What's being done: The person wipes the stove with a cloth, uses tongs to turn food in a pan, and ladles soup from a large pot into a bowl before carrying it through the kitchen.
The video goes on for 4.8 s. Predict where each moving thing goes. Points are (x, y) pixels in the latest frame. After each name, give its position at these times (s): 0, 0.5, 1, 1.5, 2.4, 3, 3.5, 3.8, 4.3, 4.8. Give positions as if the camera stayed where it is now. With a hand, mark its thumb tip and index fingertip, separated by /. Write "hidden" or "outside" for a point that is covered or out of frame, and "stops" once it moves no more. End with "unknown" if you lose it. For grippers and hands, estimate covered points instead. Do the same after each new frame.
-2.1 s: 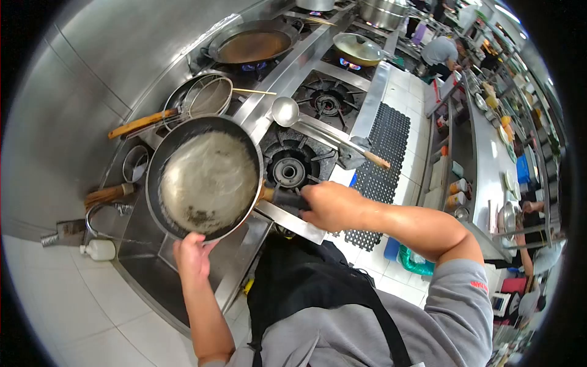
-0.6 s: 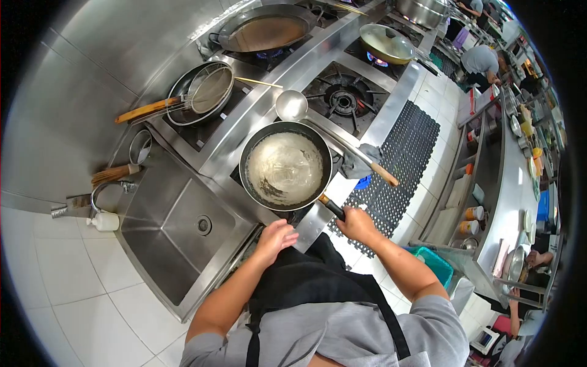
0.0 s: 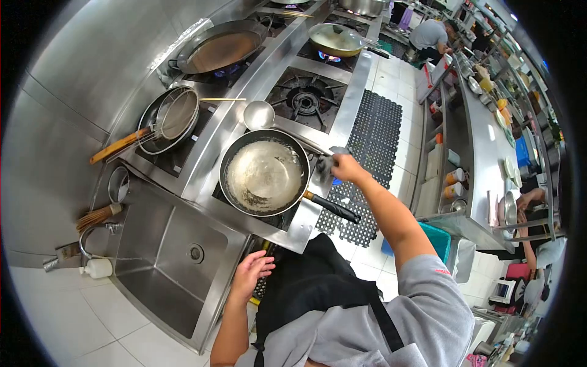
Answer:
grey cloth: (330, 162) (371, 99) (357, 95) (366, 77) stops
left hand: (262, 257)/(265, 250) (270, 251)/(269, 247) (323, 339)/(327, 341) (308, 297)/(311, 300) (367, 210)/(368, 214) (423, 125)/(423, 127) (506, 75)/(505, 75) (523, 77)/(522, 76) (530, 94)/(528, 91) (529, 91)/(529, 89)
right hand: (336, 166)/(334, 159) (384, 96)/(379, 89) (356, 87)/(358, 78) (384, 181)/(378, 169) (489, 180)/(491, 175) (480, 187)/(484, 183) stops

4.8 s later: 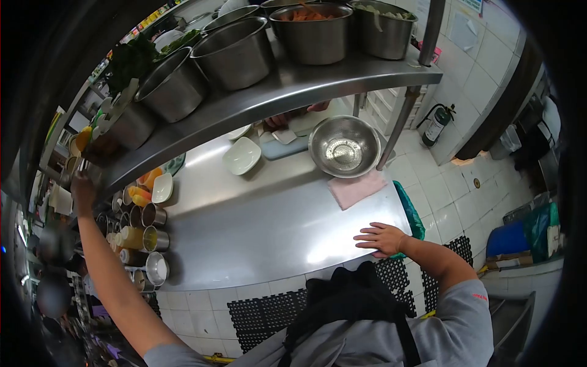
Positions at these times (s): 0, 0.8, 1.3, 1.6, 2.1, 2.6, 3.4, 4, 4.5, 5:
green long-nosed lighter: hidden (254, 316) (402, 311) (429, 310) (445, 328) outside outside (416, 245) (427, 227) (407, 284)
left hand: (85, 171)/(84, 171) (270, 366)/outside (401, 340)/(402, 340) (430, 336)/(429, 337) (450, 322)/(451, 319) (441, 357)/(438, 357) (451, 300)/(451, 299) (468, 313)/(469, 310) (436, 309)/(436, 310) (417, 292)/(414, 285)
right hand: (375, 252)/(358, 243) (375, 253)/(362, 235) (414, 302)/(403, 301) (445, 301)/(432, 302) (452, 318)/(447, 332) outside outside (426, 243)/(423, 241) (433, 231)/(430, 230) (421, 281)/(407, 275)

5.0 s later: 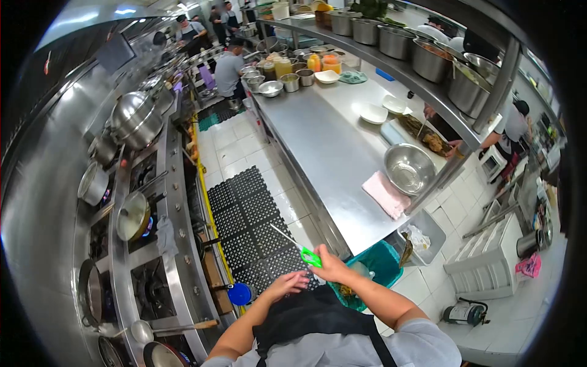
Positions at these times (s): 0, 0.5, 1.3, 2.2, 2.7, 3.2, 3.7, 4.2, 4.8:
green long-nosed lighter: (307, 255) (300, 178) (296, 20) (319, 26) (319, 26) (319, 26) hidden hidden hidden
left hand: (298, 273)/(305, 273) (300, 181)/(302, 185) (297, 18)/(298, 22) (312, 19)/(311, 23) (286, 101)/(282, 97) (265, 243)/(261, 244) (281, 280)/(277, 280) (280, 336)/(277, 337) outside
right hand: (312, 267)/(317, 250) (345, 233)/(354, 217) unknown

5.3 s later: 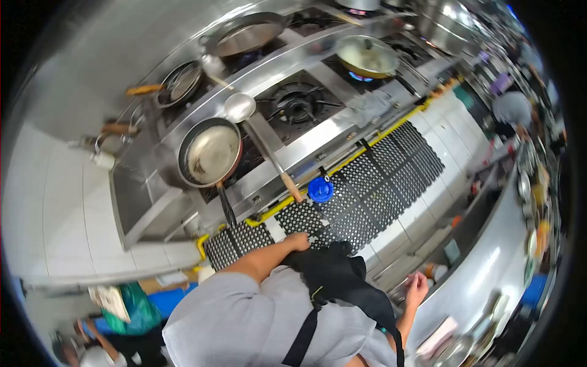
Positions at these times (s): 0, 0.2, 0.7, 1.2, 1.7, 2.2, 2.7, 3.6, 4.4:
long metal tongs: (413, 67) (413, 67) (413, 67) (413, 67) (413, 67) (428, 55) (431, 61) (421, 40) (408, 32)
glass lid with black knob: (367, 54) (367, 54) (367, 54) (367, 54) (367, 54) (367, 54) (370, 50) (345, 24) (343, 34)
left hand: (309, 241)/(305, 239) (333, 224)/(329, 222) (388, 173)/(383, 176) (378, 169)/(370, 170) (398, 129)/(396, 131) (377, 47)/(367, 49) (372, 35)/(360, 37) (342, 9)/(337, 21) (341, 21)/(340, 32)
right hand: (416, 272)/(415, 269) (434, 250)/(432, 249) (445, 176)/(444, 175) (455, 132)/(453, 131) (420, 72)/(420, 63) (443, 80)/(443, 80) (453, 89)/(453, 87) (445, 47)/(437, 37) (432, 36)/(422, 27)

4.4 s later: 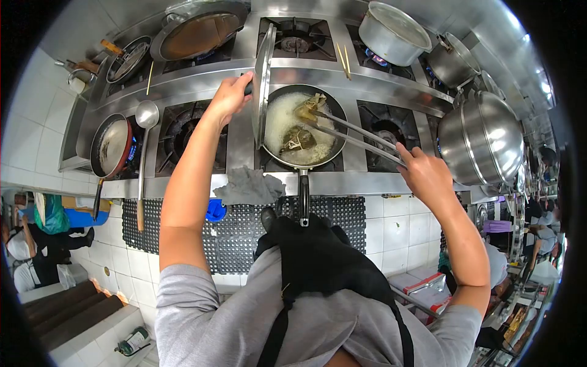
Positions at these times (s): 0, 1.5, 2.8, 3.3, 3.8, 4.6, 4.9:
long metal tongs: (360, 138) (333, 122) (379, 130) (417, 189) (409, 184) (361, 139) (360, 144)
glass lid with black knob: (262, 86) (252, 99) (287, 98) (305, 119) (306, 125) (301, 124) (301, 124)
left hand: (251, 70)/(254, 83) (238, 83)/(241, 96) (279, 75)/(261, 79) (318, 106)/(301, 95) (319, 113)/(301, 102) (256, 323)/(253, 327) (251, 304)/(255, 309)
right hand: (405, 168)/(403, 144) (377, 146)/(372, 125) (400, 167)/(401, 159) (410, 230)/(409, 236) (408, 227)/(407, 229) (361, 177)/(369, 170) (357, 175)/(375, 165)

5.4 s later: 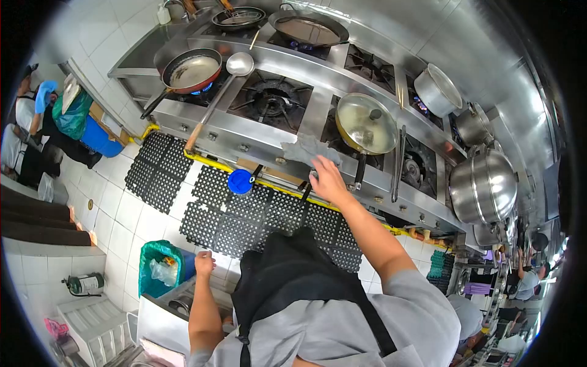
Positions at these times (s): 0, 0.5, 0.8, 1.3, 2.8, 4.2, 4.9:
grey cloth: (308, 150) (304, 144) (313, 139) (331, 99) (310, 129) hidden hidden
left hand: (211, 249)/(210, 251) (210, 269)/(212, 271) (195, 267)/(197, 268) (181, 255)/(183, 261) (131, 257)/(128, 260) (135, 282)/(139, 291) (132, 282)/(138, 292)
right hand: (314, 173)/(315, 158) (307, 144)/(315, 135) (287, 138)/(302, 129) (314, 83)/(327, 85) (290, 127)/(308, 120) (258, 125)/(265, 112) (143, 230)/(142, 227)

